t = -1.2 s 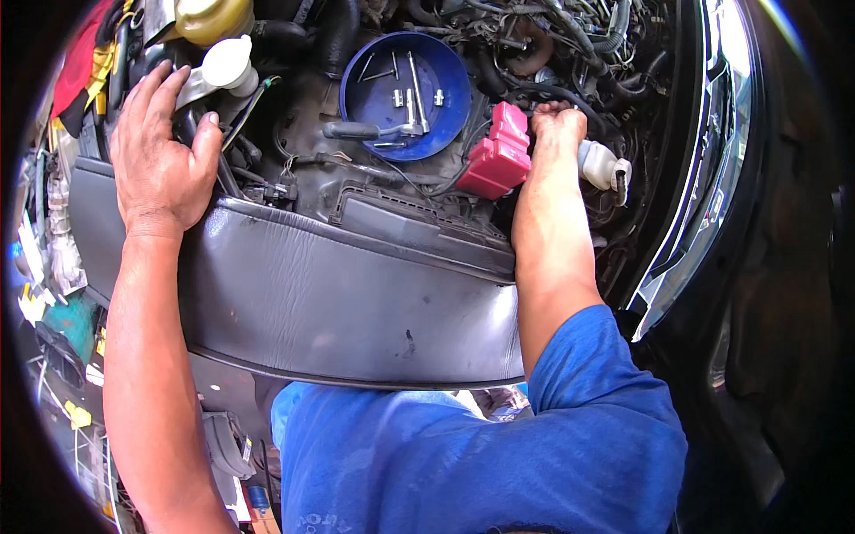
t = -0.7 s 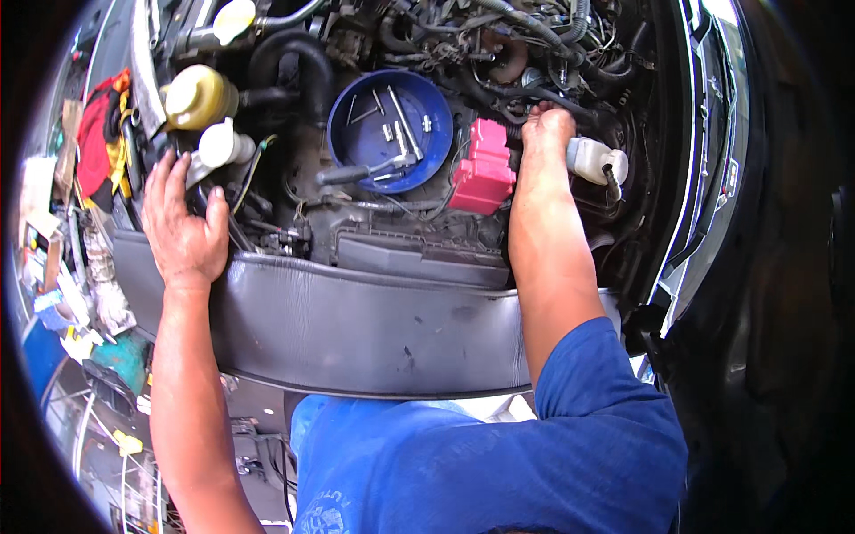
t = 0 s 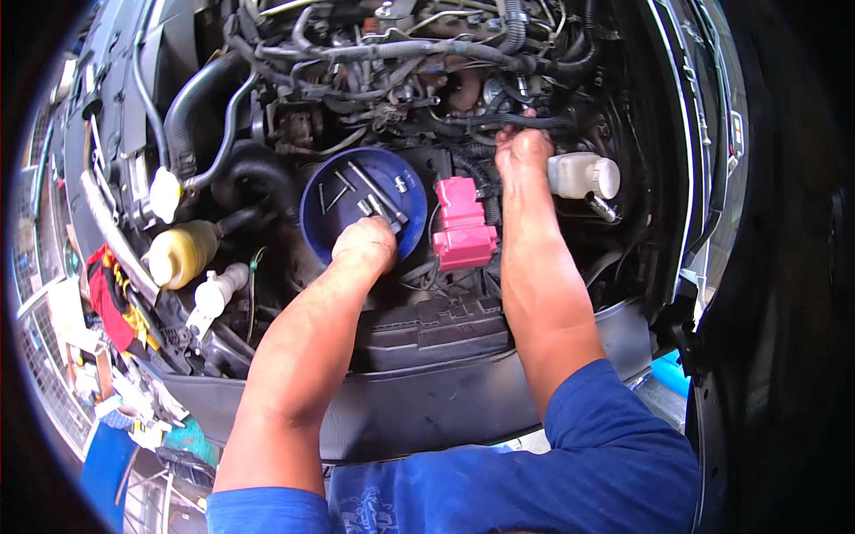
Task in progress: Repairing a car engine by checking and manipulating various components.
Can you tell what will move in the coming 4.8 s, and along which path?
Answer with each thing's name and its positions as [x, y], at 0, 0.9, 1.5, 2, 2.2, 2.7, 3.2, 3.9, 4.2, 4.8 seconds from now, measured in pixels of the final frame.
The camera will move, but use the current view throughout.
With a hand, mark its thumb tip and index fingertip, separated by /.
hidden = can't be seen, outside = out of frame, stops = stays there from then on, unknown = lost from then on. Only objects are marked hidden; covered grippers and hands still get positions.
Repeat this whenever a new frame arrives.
ratchet wrench with grey handle: [363, 240] [338, 244] [337, 257] [325, 249] [323, 237] [314, 231] [317, 152] [319, 146] [306, 147] [334, 136]
chrome extension bar with socket: [525, 97] [497, 144] [461, 160] [394, 175] [400, 160] [391, 162] [380, 95] [383, 89] stops
left hand: [380, 247]/[378, 241] [396, 239]/[360, 246] [396, 268]/[366, 256] [383, 268]/[365, 250] [377, 252]/[356, 236] [369, 243]/[348, 226] [367, 158]/[359, 140] [360, 152]/[370, 135] [361, 144]/[359, 126] [366, 303]/[369, 268]
right hand: [529, 105]/[525, 110] [503, 156]/[490, 159] [449, 185]/[449, 174] [392, 200]/[388, 194] [389, 183]/[382, 178] [384, 188]/[377, 187] [384, 119]/[385, 107] [381, 114]/[392, 106] [376, 153]/[395, 111] [379, 109]/[386, 97]

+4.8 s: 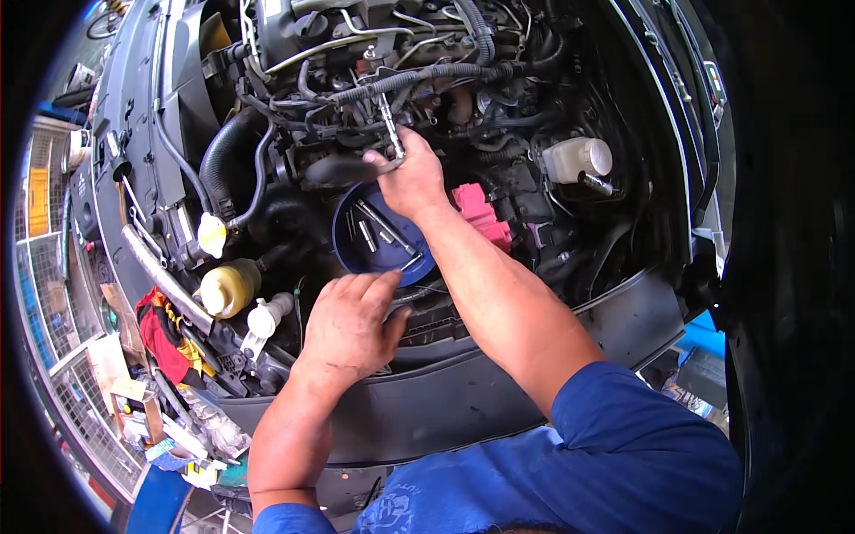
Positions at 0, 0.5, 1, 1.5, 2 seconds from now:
ratchet wrench with grey handle: [350, 170] [468, 138] [475, 138] [380, 172] [460, 132]
left hand: [401, 307]/[399, 275] [351, 204]/[343, 189] [377, 128]/[388, 135] [378, 120]/[389, 126] [355, 135]/[365, 137]
right hand: [385, 139]/[389, 127] [395, 141]/[398, 143] stops

